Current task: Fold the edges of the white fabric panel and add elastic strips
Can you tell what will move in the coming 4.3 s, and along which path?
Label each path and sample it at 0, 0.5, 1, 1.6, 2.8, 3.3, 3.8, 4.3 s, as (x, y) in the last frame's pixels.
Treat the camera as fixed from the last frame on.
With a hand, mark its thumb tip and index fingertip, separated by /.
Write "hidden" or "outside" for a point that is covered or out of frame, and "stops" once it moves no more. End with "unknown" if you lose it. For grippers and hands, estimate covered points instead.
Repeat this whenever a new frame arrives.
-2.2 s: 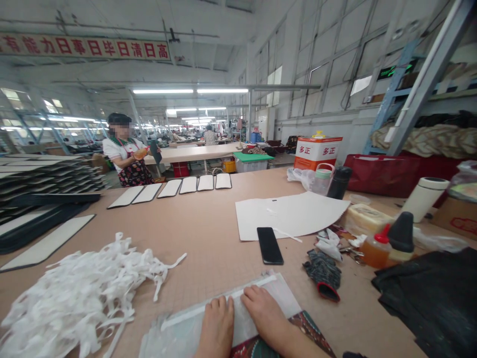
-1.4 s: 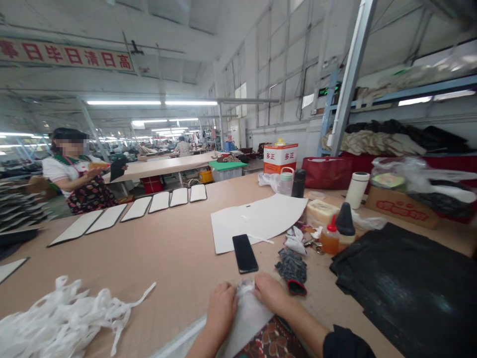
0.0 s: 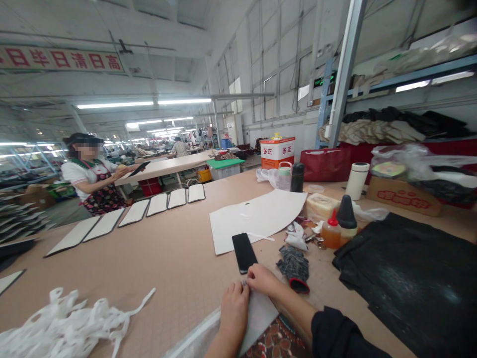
patterned fabric panel with white edge: (247, 335) (247, 335) (247, 337) (231, 352) outside outside outside outside
white elastic strip: (212, 320) (211, 319) (210, 322) (194, 339) hidden hidden hidden hidden
left hand: (243, 295)/(249, 289) (244, 294)/(249, 291) (244, 295)/(248, 292) (232, 312)/(235, 312) outside outside outside outside
right hand: (251, 280)/(250, 282) (252, 280)/(249, 280) (251, 275)/(246, 277) (249, 300)/(244, 305) (246, 306)/(242, 312) outside outside outside

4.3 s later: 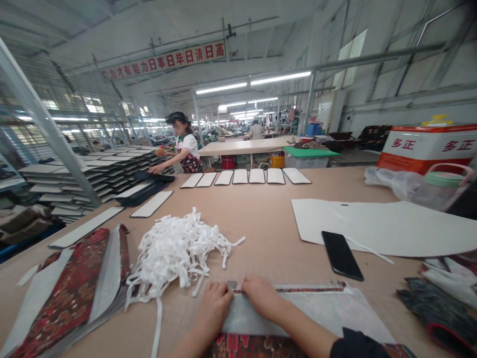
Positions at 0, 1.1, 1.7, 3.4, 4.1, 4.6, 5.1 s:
patterned fabric panel with white edge: hidden hidden hidden (299, 322) (298, 320) (289, 322) (294, 329)
left hand: (230, 297)/(234, 298) (228, 294)/(231, 295) (227, 297)/(233, 290) (299, 350)/outside (290, 301)/(293, 298) (258, 299)/(259, 306) (225, 260)/(231, 256)
right hand: (246, 291)/(243, 297) (234, 282)/(230, 286) (235, 281)/(230, 283) (327, 295)/(318, 290) (323, 309)/(314, 288) (280, 296)/(265, 293) (238, 248)/(233, 245)

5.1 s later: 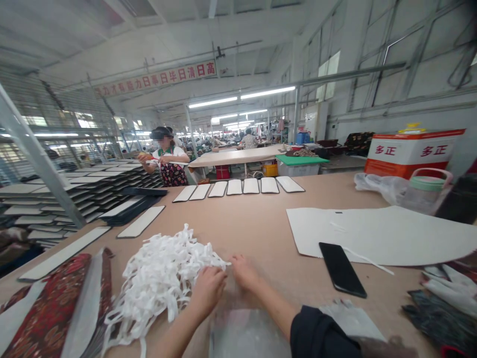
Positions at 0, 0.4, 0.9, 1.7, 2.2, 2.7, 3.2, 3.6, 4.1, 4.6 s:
white elastic strip: (226, 264) (234, 267) (335, 315) (288, 327) (284, 323) (285, 318) (285, 313) (281, 311) (277, 310) (282, 309)
left hand: (222, 287)/(228, 281) (192, 272)/(202, 260) (222, 268)/(228, 252) (238, 322)/(232, 333) (227, 322)/(225, 333) (226, 318)/(225, 326) (232, 322)/(235, 322) (240, 331)/(258, 314) (291, 321)/(295, 312) (308, 322)/(312, 310)
right hand: (236, 270)/(231, 266) (269, 273)/(268, 275) (364, 311)/(364, 314) (351, 324)/(352, 331) (346, 319)/(349, 331) (342, 315)/(348, 327) (341, 310)/(349, 321) (343, 310)/(347, 318) (342, 307)/(344, 312) (361, 305)/(360, 309)

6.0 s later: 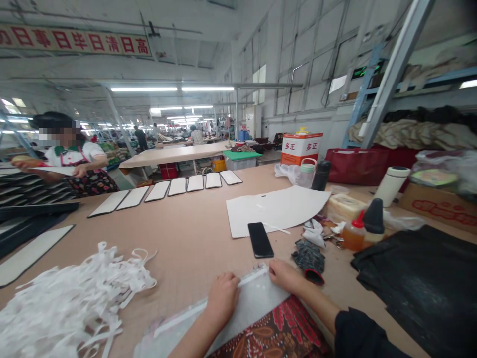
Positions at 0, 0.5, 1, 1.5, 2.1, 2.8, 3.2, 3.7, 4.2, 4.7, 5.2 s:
patterned fabric panel with white edge: (242, 320) (249, 312) (252, 312) (253, 313) (254, 312) (242, 320) (240, 319) (241, 320) (238, 323) (235, 331) (231, 338)
white elastic strip: (215, 299) (223, 292) (225, 291) (225, 291) (225, 290) (211, 300) (207, 300) (208, 299) (193, 307) (159, 332) hidden
left hand: (236, 290)/(240, 289) (261, 270)/(261, 273) (262, 274)/(265, 269) (262, 274)/(265, 269) (260, 273)/(264, 270) (246, 281)/(249, 283) (241, 278)/(245, 281) (250, 276)/(251, 281) (230, 289)/(232, 295) (206, 303)/(210, 308) (191, 323)/(195, 323)
right hand: (275, 274)/(273, 275) (272, 267)/(264, 258) (269, 263)/(267, 265) (268, 262)/(266, 263) (267, 258)/(263, 259) (266, 273)/(260, 277) (262, 268)/(259, 271) (259, 272)/(258, 274) (258, 278)/(256, 280) (264, 276)/(261, 280) (240, 297)/(238, 299)

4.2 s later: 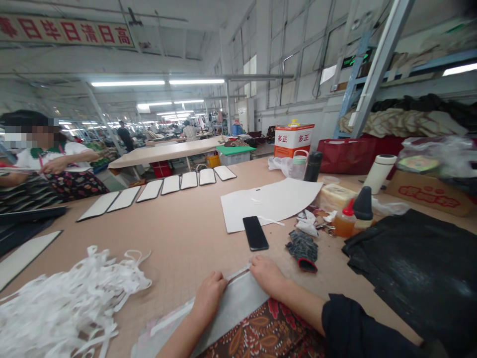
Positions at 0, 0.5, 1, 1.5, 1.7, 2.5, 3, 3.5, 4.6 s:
patterned fabric panel with white edge: (235, 318) (230, 328) (223, 338) (215, 346) (213, 349) (212, 349) (209, 351) (211, 349) (215, 346)
white elastic strip: (188, 307) (153, 334) hidden hidden hidden hidden hidden hidden hidden
left hand: (225, 286)/(228, 292) (201, 302)/(206, 306) (186, 323)/(190, 322) (166, 334)/(166, 339) (158, 347)/(160, 348) outside/(150, 352) outside (136, 357)/(136, 344) outside/(147, 347)
right hand: (253, 273)/(251, 276) (259, 271)/(256, 275) (236, 293)/(234, 296) (184, 326)/(182, 330) (195, 326)/(193, 328) (154, 346)/(155, 348) (153, 353)/(148, 349) (153, 340)/(138, 339) (149, 334)/(145, 340)

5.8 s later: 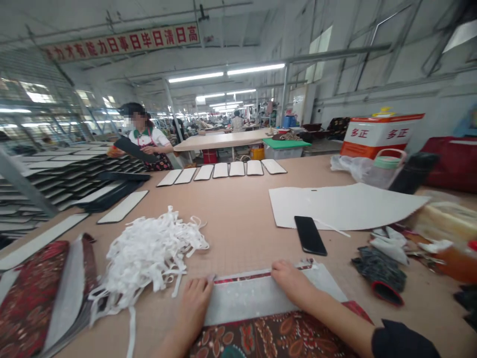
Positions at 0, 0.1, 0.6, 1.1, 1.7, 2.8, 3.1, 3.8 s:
left hand: (204, 292)/(213, 283) (206, 293)/(214, 283) (206, 294)/(213, 285) (203, 292)/(210, 280) (206, 276)/(206, 281) (206, 284)/(216, 277) (231, 276)/(234, 274) (272, 332)/(273, 342)
right hand: (275, 277)/(270, 282) (257, 280)/(250, 287) (216, 284)/(213, 285) (215, 286)/(213, 285) (216, 288)/(211, 283) (278, 280)/(273, 277) (297, 269)/(292, 268) (299, 275)/(292, 272)

